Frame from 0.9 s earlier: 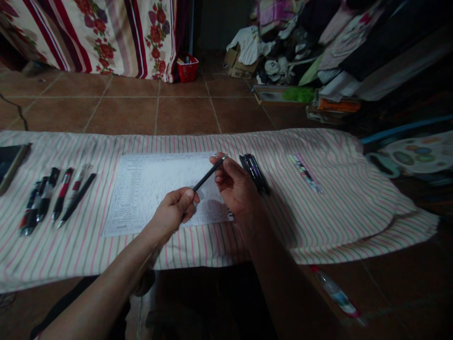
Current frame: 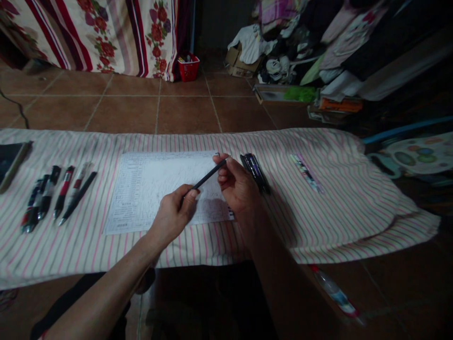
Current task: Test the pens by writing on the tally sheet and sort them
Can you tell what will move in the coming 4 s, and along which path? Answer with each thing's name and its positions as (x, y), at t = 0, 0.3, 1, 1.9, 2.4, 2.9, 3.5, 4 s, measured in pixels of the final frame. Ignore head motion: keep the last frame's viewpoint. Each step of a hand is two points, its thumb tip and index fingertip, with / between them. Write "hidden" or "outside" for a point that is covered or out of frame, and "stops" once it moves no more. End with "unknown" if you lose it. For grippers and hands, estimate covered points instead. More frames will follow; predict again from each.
black gel pen with clip: (207, 177) (212, 176) (209, 174) (210, 176) (209, 175) (205, 170) (209, 167) (200, 169)
left hand: (199, 191)/(200, 196) (195, 187)/(202, 200) (197, 190)/(197, 200) (196, 195)/(195, 199) (192, 194)/(192, 194) (195, 191)/(192, 193) (192, 191)/(193, 189) (186, 190)/(184, 191)
right hand: (226, 158)/(223, 158) (234, 156)/(233, 156) (228, 156)/(229, 153) (231, 155)/(227, 153) (231, 154)/(226, 155) (207, 165)/(203, 161) (202, 169)/(196, 164) (196, 169)/(191, 166)

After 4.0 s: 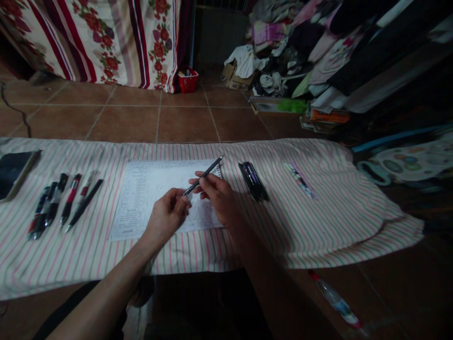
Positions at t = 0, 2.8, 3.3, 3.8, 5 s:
black gel pen with clip: (202, 177) (238, 178) (227, 176) (232, 177) (232, 165)
right hand: (200, 177)/(195, 175) (225, 164)/(217, 167) (215, 161)/(208, 165) (213, 159)/(205, 164) (214, 161)/(212, 159)

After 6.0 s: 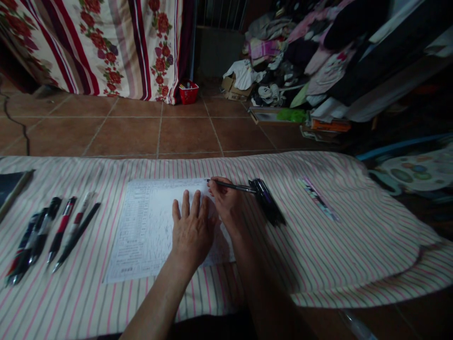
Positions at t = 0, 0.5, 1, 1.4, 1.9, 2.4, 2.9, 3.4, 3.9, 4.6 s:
black gel pen with clip: (232, 186) (231, 186) (231, 186) (225, 182) (223, 181) (224, 181) (233, 182) (224, 186) (211, 184) (212, 183)
right hand: (211, 180)/(210, 180) (211, 181)/(210, 182) (212, 181)/(210, 181) (207, 178)/(205, 177) (205, 179)/(203, 180) (206, 180)/(203, 182) (213, 176)/(210, 178) (204, 180)/(202, 178) (192, 182)/(190, 180) (193, 182)/(190, 182)

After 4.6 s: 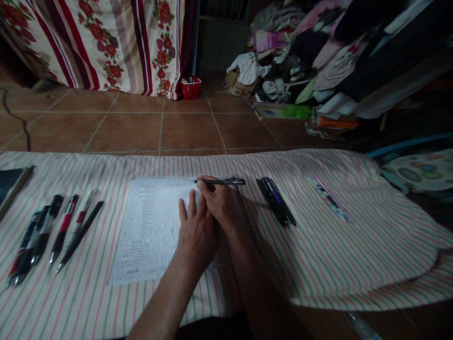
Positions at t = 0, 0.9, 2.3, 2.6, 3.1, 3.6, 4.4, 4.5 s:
black gel pen with clip: (220, 181) (260, 172) (289, 190) (283, 195) (282, 196) (283, 197) (285, 200) (285, 200)
left hand: (212, 220)/(216, 196) (211, 218)/(212, 199) (213, 218)/(212, 200) (213, 218)/(212, 200) (213, 218)/(212, 201) (213, 218)/(212, 200) (206, 214)/(208, 203) (202, 213)/(204, 205)
right hand: (201, 180)/(197, 180) (238, 176)/(231, 181) (292, 205)/(288, 204) (291, 208)/(287, 204) (290, 208)/(287, 204) (290, 208)/(288, 203) (217, 206)/(208, 200) (211, 209)/(202, 203)

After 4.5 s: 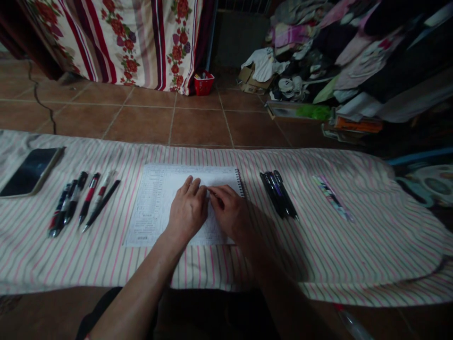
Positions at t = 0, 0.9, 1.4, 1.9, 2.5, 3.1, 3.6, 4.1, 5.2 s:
slim matte black pen: (102, 205) (106, 201) (107, 199) (131, 180) (187, 178) (208, 180) (208, 180) (207, 183) (200, 185)
left hand: (205, 197)/(208, 191) (125, 187)/(130, 183) (115, 192)/(114, 191) (122, 167)/(119, 175) (180, 174)/(181, 176) (202, 179)/(200, 179) (210, 180)/(206, 179) (209, 181)/(206, 182) (214, 184)/(209, 181)
right hand: (214, 193)/(206, 188) (210, 196)/(203, 191) (210, 196)/(204, 191) (210, 195)/(204, 191) (213, 188)/(212, 184) (232, 179)/(229, 180) (231, 180)/(231, 180) (231, 179)/(229, 181) (226, 181)/(223, 185)

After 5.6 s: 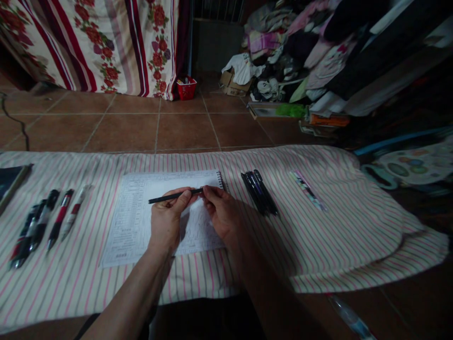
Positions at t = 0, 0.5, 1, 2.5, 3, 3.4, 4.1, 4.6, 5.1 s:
slim matte black pen: (177, 195) (173, 192) (174, 193) (174, 193) (172, 192) stops
left hand: (191, 190)/(188, 189) (187, 188)/(183, 188) (188, 189)/(185, 188) (187, 188)/(183, 189) (184, 188)/(181, 189) (183, 186)/(180, 188) (179, 188)/(178, 189) stops
right hand: (202, 187)/(204, 190) (205, 184)/(200, 179) (201, 186)/(201, 190) (202, 188)/(201, 187) (204, 187)/(202, 186) (210, 184)/(208, 183) (215, 191)/(208, 186) (211, 192)/(206, 189) (209, 193)/(207, 185)

